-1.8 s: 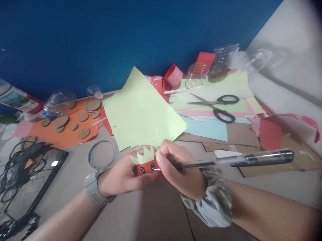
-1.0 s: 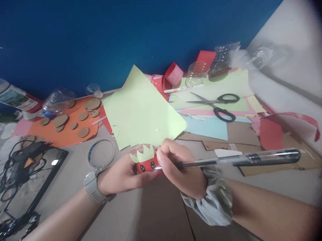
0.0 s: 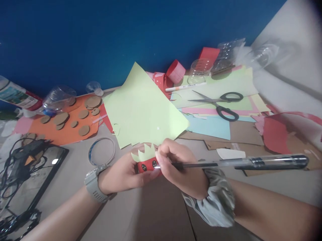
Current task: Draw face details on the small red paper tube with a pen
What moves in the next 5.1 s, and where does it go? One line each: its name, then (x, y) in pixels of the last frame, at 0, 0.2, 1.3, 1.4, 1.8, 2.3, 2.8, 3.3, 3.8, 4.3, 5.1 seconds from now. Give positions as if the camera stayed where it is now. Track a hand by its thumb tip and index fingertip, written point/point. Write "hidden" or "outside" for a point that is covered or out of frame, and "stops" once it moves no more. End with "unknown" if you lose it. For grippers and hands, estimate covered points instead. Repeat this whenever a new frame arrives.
black pen with clear barrel: (223, 164) (222, 161) (219, 157) (220, 159) (221, 160) (220, 157) (221, 156) (222, 156) (221, 157) (222, 158) (224, 161)

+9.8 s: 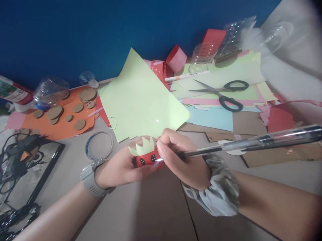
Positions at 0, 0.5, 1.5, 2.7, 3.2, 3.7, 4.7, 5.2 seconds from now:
black pen with clear barrel: (229, 147) (234, 149) (231, 146) (222, 146) (223, 146) (223, 144) (219, 145) (218, 141)
left hand: (158, 165)/(155, 165) (158, 165)/(155, 165) (158, 166)/(156, 166) (159, 165)/(158, 164) (158, 164)/(154, 166) (158, 165)/(156, 165) (157, 165)/(162, 161) (157, 164)/(162, 162)
right hand: (154, 148)/(175, 156) (154, 147)/(175, 155) (155, 146)/(173, 157) (154, 142)/(172, 152) (151, 147)/(173, 153) (152, 142)/(174, 153) (155, 138)/(172, 151) (155, 138)/(172, 150)

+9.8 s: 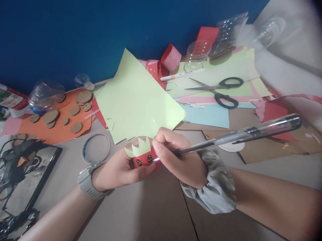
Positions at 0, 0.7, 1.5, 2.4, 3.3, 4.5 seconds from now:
red paper tube with green crown: (142, 155) (142, 156) (142, 156) (147, 155) (148, 161) (148, 151)
black pen with clear barrel: (219, 141) (217, 142) (216, 142) (225, 148) (229, 146) (195, 126)
left hand: (156, 166)/(153, 168) (156, 167)/(155, 166) (156, 166)/(154, 166) (157, 174)/(155, 160) (155, 176)/(156, 159) (160, 178)/(157, 144)
right hand: (149, 145)/(171, 154) (148, 148)/(169, 155) (149, 145)/(169, 154) (159, 139)/(168, 158) (156, 147)/(168, 160) (166, 119)/(170, 134)

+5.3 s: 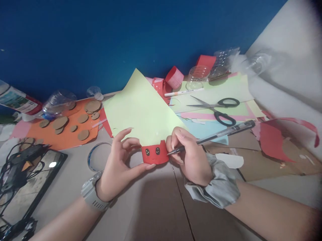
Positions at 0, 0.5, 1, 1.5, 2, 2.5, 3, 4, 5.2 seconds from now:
red paper tube with green crown: (154, 149) (151, 154) (150, 170) (148, 163) (151, 166) (151, 167) (147, 164) (151, 176) (152, 178)
black pen with clear barrel: (210, 139) (203, 146) (196, 148) (203, 151) (222, 164) (219, 169) (216, 172) (220, 185) (232, 180)
left hand: (154, 164)/(133, 131) (154, 165)/(142, 130) (142, 147)/(144, 134) (140, 148)/(134, 126) (145, 156)/(148, 135) (144, 155)/(150, 140) (147, 175)/(147, 135) (164, 192)/(156, 137) (167, 193)/(155, 141)
right hand: (172, 129)/(176, 147) (174, 132)/(171, 152) (166, 138)/(164, 158) (171, 136)/(167, 157) (178, 145)/(171, 164) (180, 157)/(169, 171) (176, 161)/(170, 178) (157, 159)/(169, 162) (166, 154)/(173, 171)

